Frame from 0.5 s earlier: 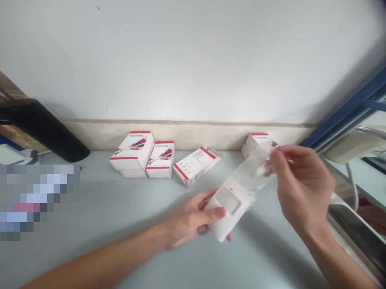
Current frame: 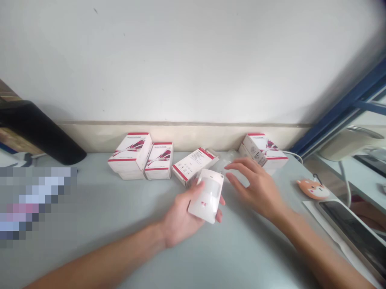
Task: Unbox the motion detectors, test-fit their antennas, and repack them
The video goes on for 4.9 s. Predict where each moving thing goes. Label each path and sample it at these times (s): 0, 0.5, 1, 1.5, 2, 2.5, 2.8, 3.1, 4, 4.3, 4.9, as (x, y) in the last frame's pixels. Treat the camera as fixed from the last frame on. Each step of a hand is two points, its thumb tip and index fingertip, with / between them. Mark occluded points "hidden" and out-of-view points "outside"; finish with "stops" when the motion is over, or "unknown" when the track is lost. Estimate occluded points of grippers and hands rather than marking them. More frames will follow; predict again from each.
white motion detector: (206, 196) (211, 200) (214, 205) (217, 210) (215, 211) (215, 211) (215, 210) (212, 206) (204, 193) (205, 194) (209, 203)
clear plastic bag: (228, 162) (231, 168) (231, 168) (231, 168) (231, 168) (231, 168) (231, 168) (231, 168) (229, 164) (255, 156) (247, 170)
left hand: (204, 183)/(218, 186) (202, 188)/(219, 188) (204, 192)/(219, 187) (208, 193)/(229, 206) (208, 194)/(228, 206) (206, 197)/(225, 202) (207, 198)/(225, 200) (201, 192)/(218, 196) (196, 180)/(214, 183) (198, 182)/(217, 185) (204, 191)/(216, 188)
right hand: (230, 175)/(226, 171) (227, 174)/(225, 187) (239, 166)/(241, 180) (301, 135)/(299, 148) (314, 136)/(312, 142) (298, 143)/(300, 137) (301, 142)/(302, 137) (272, 151)/(266, 153) (231, 179)/(229, 172) (255, 158)/(254, 158) (265, 152)/(258, 157)

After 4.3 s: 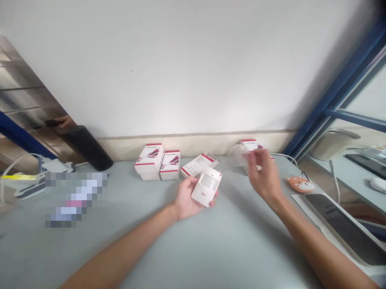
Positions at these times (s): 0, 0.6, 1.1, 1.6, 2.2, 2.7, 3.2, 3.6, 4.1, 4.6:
white motion detector: (206, 187) (209, 194) (206, 198) (204, 199) (204, 200) (207, 200) (208, 198) (210, 197) (215, 181) (220, 177)
clear plastic bag: (240, 156) (236, 167) (223, 171) (226, 168) (227, 167) (220, 172) (219, 169) (221, 169) (223, 165) (228, 163)
left hand: (200, 178)/(215, 181) (205, 184)/(215, 183) (207, 185)/(213, 183) (204, 184)/(214, 183) (203, 184)/(217, 180) (208, 182)/(208, 170) (212, 184)/(209, 171) (208, 183)/(206, 168) (210, 186)/(208, 168) (201, 187)/(207, 172)
right hand: (243, 158)/(244, 159) (251, 153)/(248, 158) (237, 159)/(234, 153) (235, 163)/(240, 151) (233, 164)/(240, 150) (222, 171)/(215, 182) (217, 179)/(213, 181) (215, 184)/(212, 183) (218, 180)/(218, 172) (225, 172)/(224, 166)

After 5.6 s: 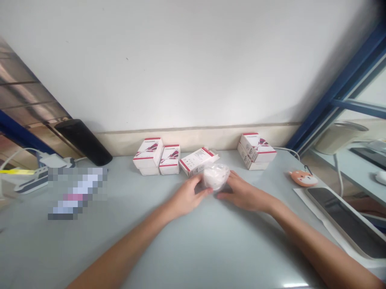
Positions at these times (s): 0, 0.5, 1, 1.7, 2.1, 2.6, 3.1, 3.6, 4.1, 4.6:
white and red detector box: (198, 160) (198, 160) (198, 160) (198, 160) (198, 160) (198, 160) (198, 160) (198, 160) (208, 154) (213, 170)
white motion detector: (215, 177) (212, 177) (205, 173) (203, 168) (208, 174) (207, 180) (210, 167) (213, 167) (250, 135) (231, 148)
clear plastic bag: (215, 175) (212, 176) (205, 173) (203, 168) (208, 174) (205, 181) (209, 167) (213, 165) (251, 133) (232, 146)
left hand: (212, 189)/(213, 177) (213, 187)/(210, 171) (208, 177)/(205, 167) (201, 170)/(193, 155) (203, 181)/(202, 168) (196, 168)/(207, 164) (198, 166)/(203, 184) (209, 145)/(210, 166) (208, 163)/(210, 149) (212, 178)/(222, 168)
right hand: (218, 195)/(210, 180) (214, 194)/(208, 182) (215, 191)/(214, 187) (221, 169)/(222, 165) (227, 172)/(232, 171) (226, 168)/(225, 165) (229, 166)/(229, 160) (217, 189)/(212, 161) (241, 153)/(248, 132) (228, 166)/(232, 146)

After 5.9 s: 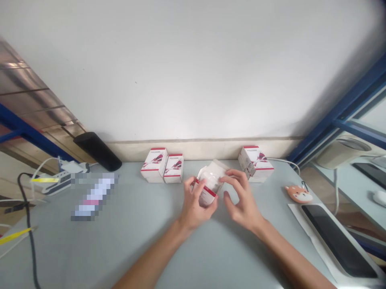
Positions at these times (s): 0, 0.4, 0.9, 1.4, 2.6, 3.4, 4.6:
white and red detector box: (208, 189) (209, 189) (217, 195) (218, 198) (170, 158) stops
white and red detector box: (256, 160) (256, 160) (256, 160) (256, 160) (256, 160) (254, 159) (227, 208)
left hand: (212, 196)/(205, 180) (214, 199)/(209, 195) (223, 202)/(214, 185) (220, 200)/(208, 185) (148, 164)/(147, 161) (164, 174)/(158, 168) (226, 220)/(232, 218)
right hand: (227, 194)/(220, 182) (224, 201)/(220, 186) (230, 191)/(225, 189) (229, 190)/(227, 190) (165, 176)/(161, 169) (249, 164)/(260, 154) (232, 180)/(226, 191)

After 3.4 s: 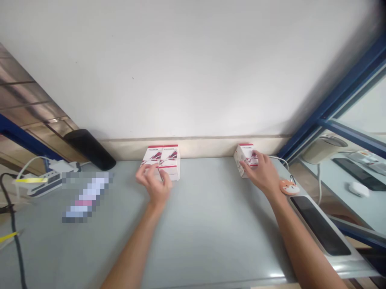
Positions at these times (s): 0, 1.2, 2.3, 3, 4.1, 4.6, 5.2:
white and red detector box: (248, 156) (223, 198) (213, 192) (209, 182) (212, 186) stops
small packet of mounting hardware: hidden hidden (221, 193) (250, 164) (249, 158) stops
left hand: (161, 171)/(156, 165) (223, 213)/(229, 209) (214, 197)/(216, 195) (209, 191)/(207, 183) (207, 195)/(212, 192) (205, 193)/(211, 189) (205, 192)/(212, 189)
right hand: (243, 160)/(253, 150) (228, 175)/(223, 186) (229, 189)/(219, 186) (248, 163)/(249, 162) (221, 197)/(218, 184) (220, 192)/(216, 182) (223, 187)/(222, 189)

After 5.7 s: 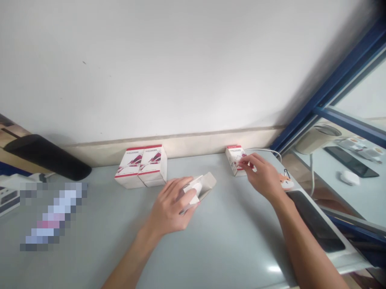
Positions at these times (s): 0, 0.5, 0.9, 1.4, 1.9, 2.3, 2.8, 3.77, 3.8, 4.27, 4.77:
white and red detector box: (198, 190) (195, 190) (197, 190) (197, 191) (199, 196) (202, 194) (194, 172) (200, 165) stops
white motion detector: hidden hidden hidden hidden hidden hidden (233, 169) (211, 190) (208, 191) (216, 199) (201, 195)
clear plastic bag: hidden hidden hidden hidden hidden hidden (236, 168) (212, 188) (210, 187) (227, 178) (242, 176)
left hand: (193, 198)/(196, 195) (192, 198)/(195, 194) (193, 199)/(196, 195) (193, 199)/(197, 196) (200, 204)/(211, 203) (203, 201)/(217, 198) (194, 184)/(218, 169) (204, 196)/(213, 193) (201, 194)/(213, 194) (200, 194)/(220, 200) (190, 194)/(205, 189)
right hand: (241, 164)/(239, 165) (248, 162)/(244, 163) (246, 164)/(243, 166) (242, 166)/(242, 168) (212, 185)/(208, 186) (212, 181)/(211, 182) (247, 158)/(244, 159) (228, 170)/(222, 168) (226, 172)/(221, 171) (240, 173)/(240, 175) (256, 156)/(253, 159)

